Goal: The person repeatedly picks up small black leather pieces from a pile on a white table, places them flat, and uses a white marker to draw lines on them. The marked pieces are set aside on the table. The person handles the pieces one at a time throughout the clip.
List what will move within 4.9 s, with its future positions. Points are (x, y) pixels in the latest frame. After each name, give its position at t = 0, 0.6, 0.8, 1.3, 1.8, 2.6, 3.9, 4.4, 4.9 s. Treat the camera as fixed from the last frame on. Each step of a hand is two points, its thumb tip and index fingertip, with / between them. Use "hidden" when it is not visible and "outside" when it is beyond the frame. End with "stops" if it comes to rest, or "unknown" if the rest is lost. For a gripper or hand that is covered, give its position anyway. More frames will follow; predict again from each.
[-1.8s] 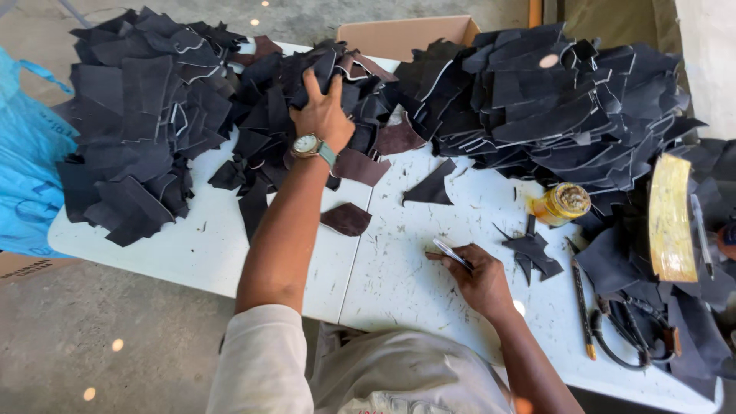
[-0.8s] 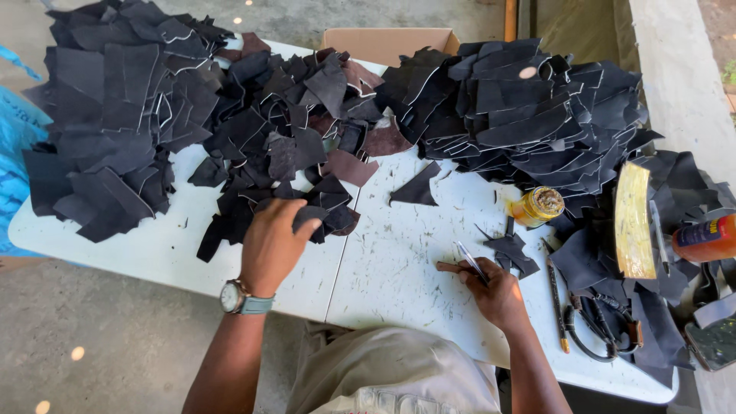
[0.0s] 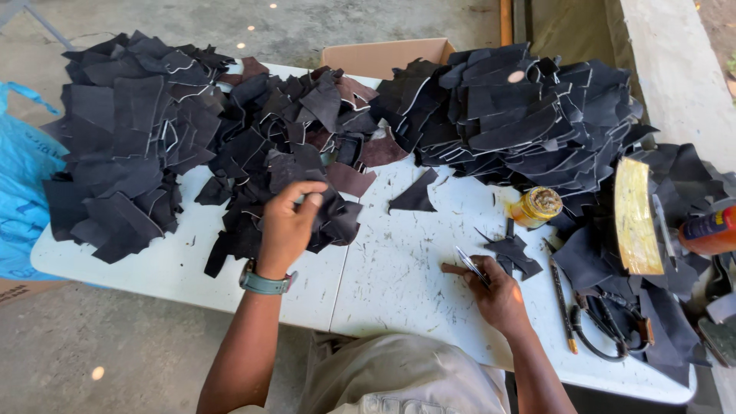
white marker pen: (471, 266) (473, 266) (433, 261) (434, 263) (423, 270) (429, 269) (443, 266) (463, 267) (445, 278)
small brown template strip: (453, 269) (452, 267) (426, 264) hidden hidden hidden hidden hidden hidden
curved black leather piece: (324, 207) (371, 238) (391, 254) (387, 268) (392, 274) (347, 264) (349, 259) (411, 271) (419, 276)
left hand: (321, 198)/(321, 185) (372, 238)/(369, 219) (392, 255)/(390, 231) (368, 260)/(366, 242) (379, 277)/(383, 255) (309, 201)/(278, 185) (338, 252)/(313, 235) (395, 268)/(382, 248) (400, 277)/(400, 265)
right hand: (469, 276)/(470, 265) (467, 276)/(457, 270) (423, 282)/(428, 278) (422, 276)/(425, 280) (430, 277)/(437, 279) (424, 277)/(428, 281) (435, 275)/(440, 275) (441, 279)/(439, 281) (448, 290)/(459, 293)

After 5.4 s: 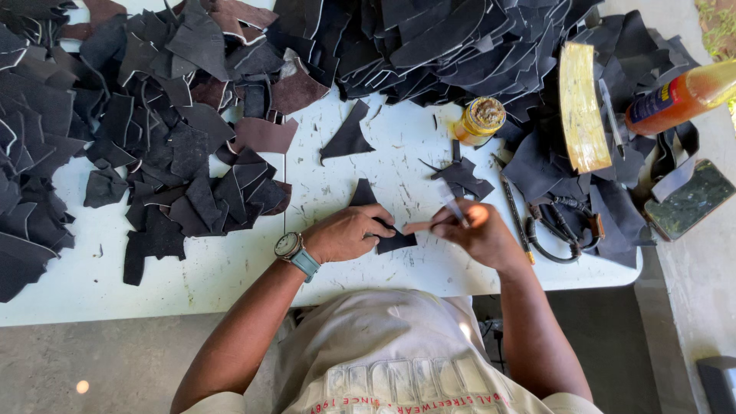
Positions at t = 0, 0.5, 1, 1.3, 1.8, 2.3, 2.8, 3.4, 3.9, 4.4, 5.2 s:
white marker pen: (455, 210) (416, 219) (414, 221) (420, 220) (412, 223) (413, 224) (414, 222) (409, 223) (412, 221) (408, 214) (381, 224)
small brown template strip: (416, 227) (399, 245) (399, 242) (398, 245) (399, 246) (392, 247) (396, 247) (393, 248) (400, 246) (387, 247) (380, 244)
left hand: (374, 239)/(392, 234) (385, 247)/(388, 234) (388, 248)/(387, 238) (388, 252)/(385, 243) (386, 249)/(385, 242) (376, 247)/(382, 242) (373, 248)/(386, 250) (374, 248)/(382, 243) (386, 271)/(387, 258) (422, 289)/(401, 244) (410, 291)/(407, 287)
right hand: (433, 231)/(434, 221) (417, 233)/(418, 226) (418, 238)/(420, 228) (418, 235)/(421, 224) (411, 249)/(417, 230) (408, 249)/(415, 228) (409, 240)/(412, 228) (409, 247)/(414, 228) (414, 245)/(415, 223) (390, 233)/(390, 224) (378, 247)/(377, 239)

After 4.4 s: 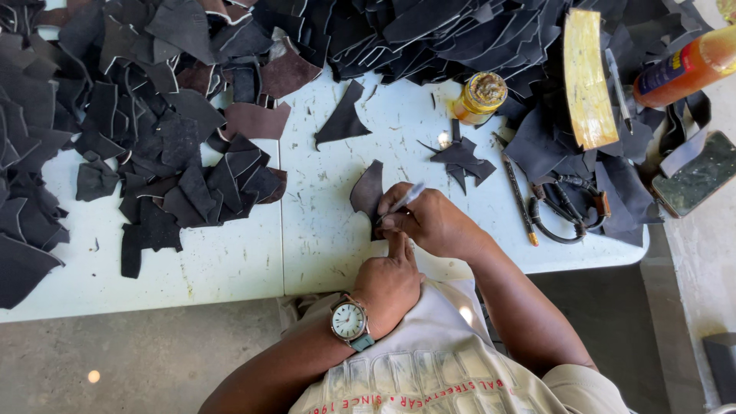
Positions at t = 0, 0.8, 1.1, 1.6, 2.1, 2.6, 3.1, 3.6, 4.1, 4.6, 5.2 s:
white marker pen: (405, 199) (378, 211) (392, 202) (400, 202) (423, 199) (429, 204) (429, 208) (432, 211) (432, 219) (423, 226) (420, 229)
small brown template strip: (385, 233) (378, 230) (384, 231) (388, 232) (399, 229) (404, 230) (404, 230) (407, 229) hidden hidden hidden
curved black leather piece: (369, 198) (369, 191) (370, 193) (370, 196) (375, 198) (376, 199) (379, 194) (376, 186) (373, 176) stops
left hand: (422, 274)/(399, 230) (410, 276)/(407, 272) (407, 273)/(401, 256) (418, 271)/(401, 235) (410, 266)/(398, 231) (390, 267)/(397, 234) (393, 258)/(402, 231) (387, 226)/(403, 230) (390, 225)/(400, 223) (387, 226)/(397, 223) (385, 223)/(398, 220)
right hand: (387, 219)/(387, 210) (376, 234)/(375, 226) (381, 225)/(383, 220) (389, 222)/(391, 219) (412, 217)/(415, 214) (414, 222)/(416, 217) (419, 225)/(419, 223) (420, 225)/(420, 222) (406, 235)/(406, 230) (402, 236)/(400, 229) (396, 238)/(398, 232)

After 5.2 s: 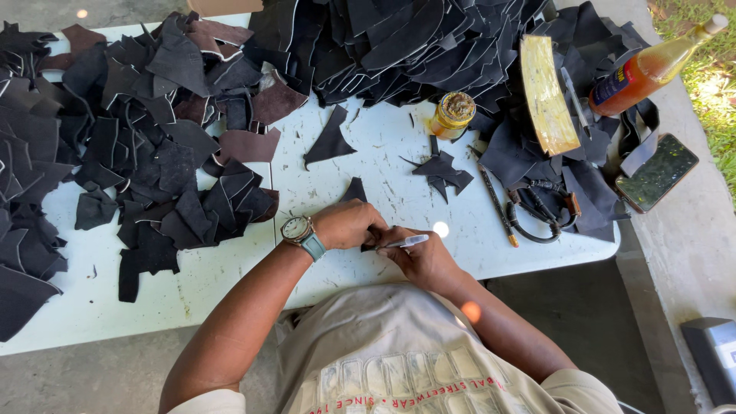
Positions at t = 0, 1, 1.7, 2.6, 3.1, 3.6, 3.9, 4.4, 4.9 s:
white marker pen: (404, 243) (436, 213) (429, 232) (374, 177) (429, 161) (475, 144) (495, 142) (470, 165) (396, 221)
small brown template strip: hidden (385, 238) (379, 243) (348, 250) (376, 251) (388, 234) (404, 230) (375, 236) (335, 246)
curved black leather piece: (355, 193) (359, 194) (356, 196) (366, 218) (372, 203) (393, 183) (408, 181) (389, 189) (365, 225)
left hand: (370, 240)/(383, 236) (373, 236)/(393, 238) (365, 233)/(388, 236) (343, 252)/(342, 247) (371, 255)/(369, 250) (384, 237)/(382, 230) (388, 236)/(388, 232) (367, 240)/(363, 236) (325, 249)/(325, 244)
right hand: (382, 253)/(383, 247) (419, 225)/(419, 220) (407, 245)/(411, 236) (379, 193)/(379, 184) (406, 184)/(401, 178) (440, 163)/(437, 159) (454, 159)/(452, 156) (437, 181)/(437, 175) (401, 231)/(404, 220)

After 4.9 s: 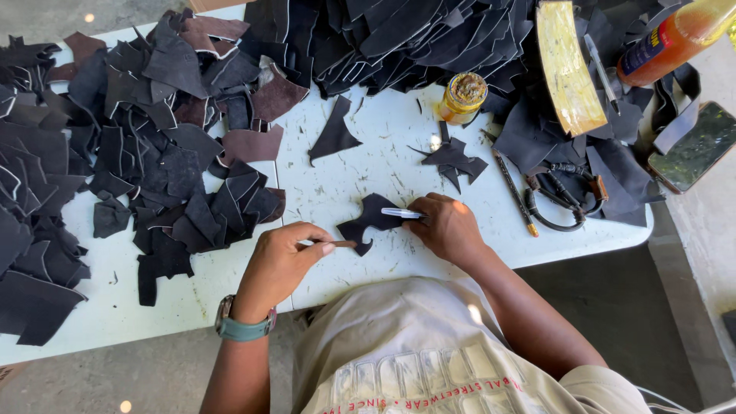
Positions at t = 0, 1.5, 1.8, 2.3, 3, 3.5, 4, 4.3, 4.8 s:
white marker pen: (403, 214) (402, 210) (401, 211) (396, 225) (394, 220) (391, 231) (399, 214) (402, 208) (419, 257)
small brown template strip: (339, 244) (386, 223) (385, 224) (384, 226) (387, 235) (385, 246) (392, 236) (396, 244) (398, 244)
curved black leather piece: (371, 220) (373, 211) (373, 211) (364, 219) (379, 229) (390, 225) (394, 219) stops
left hand: (329, 247)/(329, 242) (368, 226)/(367, 220) (367, 226)/(366, 214) (357, 238)/(342, 216) (370, 198)/(386, 190) (373, 254)/(371, 236) (382, 257)/(383, 245) (375, 253)/(395, 247) (378, 251)/(402, 241)
right hand: (408, 224)/(411, 213) (405, 223)/(411, 212) (404, 224)/(408, 212) (409, 231)/(402, 218) (403, 228)/(399, 218) (400, 241)/(400, 230) (410, 235)/(392, 204) (413, 224)/(397, 192) (433, 261)/(418, 239)

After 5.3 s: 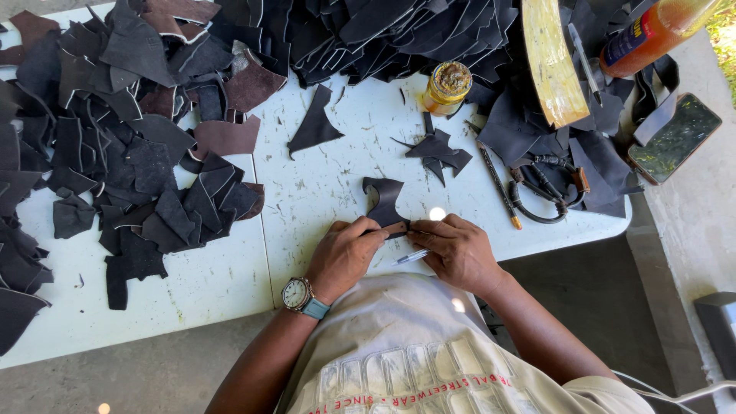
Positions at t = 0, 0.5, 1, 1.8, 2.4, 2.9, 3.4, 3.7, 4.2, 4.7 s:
white marker pen: (413, 256) (414, 257) (413, 256) (378, 213) (387, 204) (402, 197) (391, 201) (397, 200) (431, 197) (429, 207)
left hand: (378, 244)/(385, 233) (375, 235)/(384, 231) (381, 242)/(393, 233) (416, 282)/(415, 283) (416, 280)/(414, 278) (407, 267)/(395, 244) (413, 272)/(404, 253) (411, 271)/(403, 248) (392, 252)/(392, 240) (383, 239)/(400, 234)
right hand: (427, 255)/(411, 237) (423, 254)/(408, 228) (424, 257)/(408, 230) (375, 236)/(374, 228) (379, 226)/(379, 219) (401, 217)/(402, 210) (386, 225)/(387, 218) (386, 222)/(386, 215) (422, 215)/(420, 208) (420, 221)/(419, 216)

